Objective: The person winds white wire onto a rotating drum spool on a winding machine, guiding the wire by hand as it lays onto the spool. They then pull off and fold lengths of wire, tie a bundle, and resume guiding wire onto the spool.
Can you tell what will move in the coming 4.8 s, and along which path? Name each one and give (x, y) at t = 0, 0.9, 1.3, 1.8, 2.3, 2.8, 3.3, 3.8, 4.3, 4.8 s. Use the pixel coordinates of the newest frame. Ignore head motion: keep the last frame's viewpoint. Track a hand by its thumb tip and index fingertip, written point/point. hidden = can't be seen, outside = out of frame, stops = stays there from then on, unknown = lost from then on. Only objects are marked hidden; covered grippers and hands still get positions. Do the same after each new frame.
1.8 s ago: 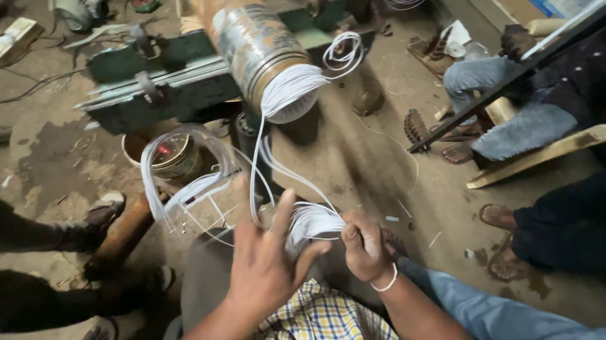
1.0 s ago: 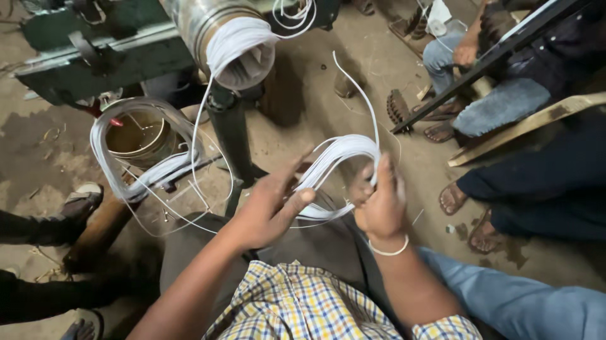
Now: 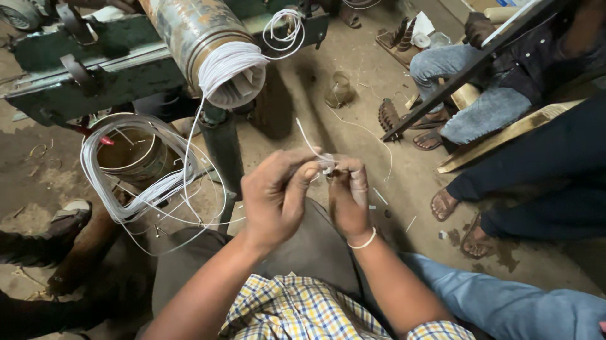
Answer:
coiled bundle of white wire: (324, 168) (390, 205) (367, 237) (375, 221) (356, 236) (374, 220) (366, 201) (259, 213) (271, 217) (257, 204)
left hand: (313, 165)/(314, 152) (251, 200)/(259, 195) (253, 192)/(277, 190) (233, 203)/(273, 210) (296, 198)/(299, 197) (171, 293)/(187, 275) (241, 230)/(242, 224) (254, 250)/(229, 193) (252, 223)/(260, 205) (239, 227)/(236, 211)
right hand: (335, 175)/(338, 172) (482, 173)/(436, 192) (451, 167)/(412, 198) (473, 172)/(422, 199) (430, 179)/(393, 205) (464, 158)/(416, 184) (421, 130)/(387, 165) (253, 194)/(275, 184) (267, 219)/(274, 210) (285, 209)/(277, 203)

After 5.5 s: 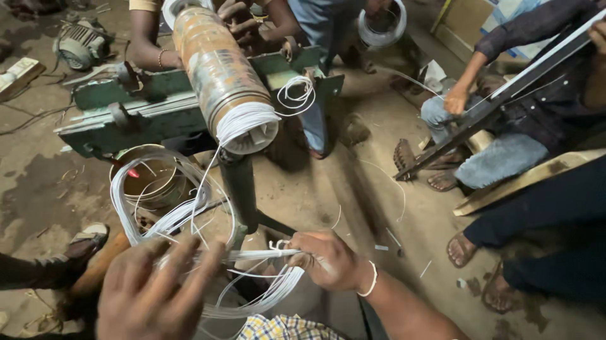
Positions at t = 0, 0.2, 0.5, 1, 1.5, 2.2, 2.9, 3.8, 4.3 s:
coiled bundle of white wire: (265, 276) (229, 284) (272, 293) (301, 281) (295, 286) (288, 281) (285, 288) (279, 252) (276, 245)
left hand: (216, 271)/(225, 244) (248, 299)/(266, 261) (247, 311)/(256, 275) (227, 317)/(216, 314) (301, 335)/(297, 314) (271, 301)/(282, 275) (275, 289)/(269, 270) (271, 260)/(265, 259) (264, 244)/(263, 238)
right hand: (291, 260)/(289, 251) (287, 275)/(282, 258) (283, 302)/(284, 276) (316, 295)/(326, 273) (330, 321)/(321, 326) (320, 275)/(309, 286) (302, 291)/(291, 274) (303, 258)/(298, 262) (300, 246)/(294, 249)

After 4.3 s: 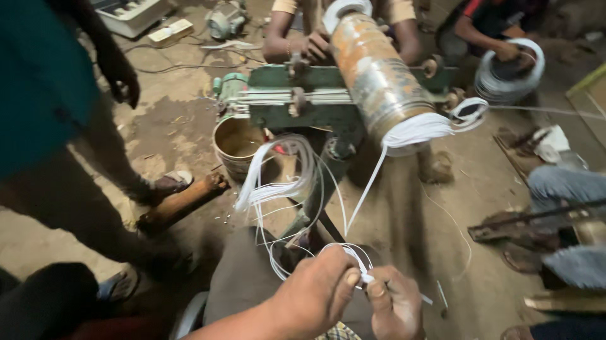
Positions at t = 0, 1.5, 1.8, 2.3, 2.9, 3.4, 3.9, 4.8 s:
coiled bundle of white wire: (360, 272) (287, 295) (278, 308) (279, 264) (306, 275) (323, 274) (335, 257) (365, 268)
left hand: (359, 270)/(358, 262) (283, 302)/(254, 221) (291, 333)/(280, 250) (244, 232)/(227, 181) (287, 225)/(269, 167) (304, 231)/(304, 178) (341, 231)/(367, 229) (367, 264)/(366, 248)
right hand: (378, 284)/(367, 281) (353, 316)/(360, 291) (352, 296)/(356, 284) (374, 307)/(365, 270) outside/(375, 285) (362, 330)/(383, 286) (364, 334)/(398, 275) (378, 265)/(367, 267)

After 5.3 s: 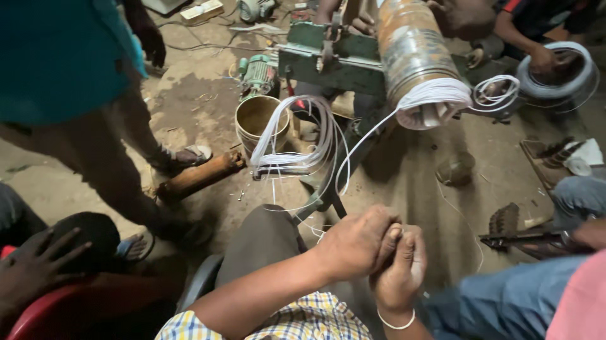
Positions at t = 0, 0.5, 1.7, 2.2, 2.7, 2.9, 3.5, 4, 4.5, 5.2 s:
coiled bundle of white wire: (386, 244) (384, 246) (352, 216) (372, 214) (369, 240) (375, 237) (388, 239) (391, 222) (383, 223) (394, 236)
left hand: (401, 232)/(398, 220) (389, 231)/(385, 234) (354, 199)/(353, 197) (378, 200)/(378, 193) (360, 221)/(358, 237) (375, 227)/(372, 236) (386, 233)/(379, 239) (381, 223)/(385, 224) (351, 225)/(344, 235) (323, 241)/(334, 242)
right hand: (410, 233)/(396, 248) (397, 242)/(383, 233) (357, 218)/(350, 226) (383, 238)/(385, 210) (399, 231)/(381, 230) (400, 229)/(382, 234) (424, 232)/(402, 235) (435, 215)/(419, 228) (439, 194)/(428, 208) (514, 197)/(494, 207)

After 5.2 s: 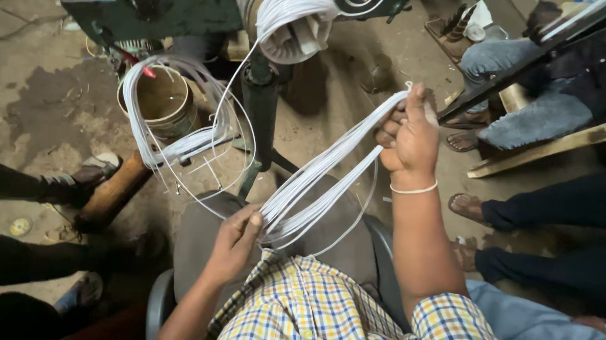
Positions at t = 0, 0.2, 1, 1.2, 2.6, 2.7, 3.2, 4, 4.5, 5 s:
coiled bundle of white wire: (331, 175) (329, 169) (329, 166) (328, 167) (338, 158) (335, 165) (321, 179) (316, 187) (318, 212) (303, 229)
left hand: (266, 212)/(278, 206) (306, 250)/(303, 222) (305, 239)/(316, 223) (321, 187)/(313, 156) (285, 218)/(293, 223) (289, 220)/(301, 218) (320, 186)/(330, 203) (304, 194)/(307, 202) (309, 222)/(315, 224) (294, 233)/(297, 241)
right hand: (424, 88)/(410, 105) (432, 89)/(413, 111) (428, 101)/(410, 116) (376, 132)/(366, 147) (425, 41)/(411, 61) (411, 61)/(399, 82) (334, 178)/(328, 170) (332, 181)/(325, 182) (333, 209)/(326, 202) (319, 221)/(317, 218)

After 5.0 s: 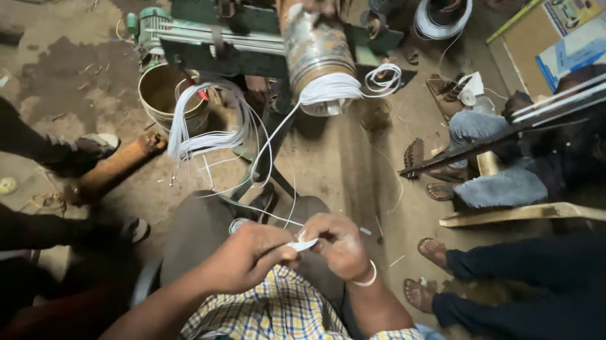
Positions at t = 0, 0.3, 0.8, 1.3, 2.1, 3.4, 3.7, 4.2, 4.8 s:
coiled bundle of white wire: (298, 245) (289, 246) (292, 234) (287, 254) (273, 271) (274, 279) (278, 273) (287, 265) (286, 276)
left hand: (292, 246)/(292, 254) (292, 263)/(297, 268) (291, 246)/(293, 247) (279, 266)/(283, 258) (260, 291)/(269, 284) (267, 296)/(273, 291) (269, 298)/(273, 296) (281, 282)/(280, 285) (282, 286)/(278, 279)
right hand: (311, 241)/(310, 238) (316, 257)/(314, 259) (311, 243)/(313, 235) (301, 261)/(301, 259) (302, 279)/(299, 278) (299, 308)/(299, 303) (301, 293)/(303, 289) (315, 278)/(312, 273) (304, 285)/(306, 281)

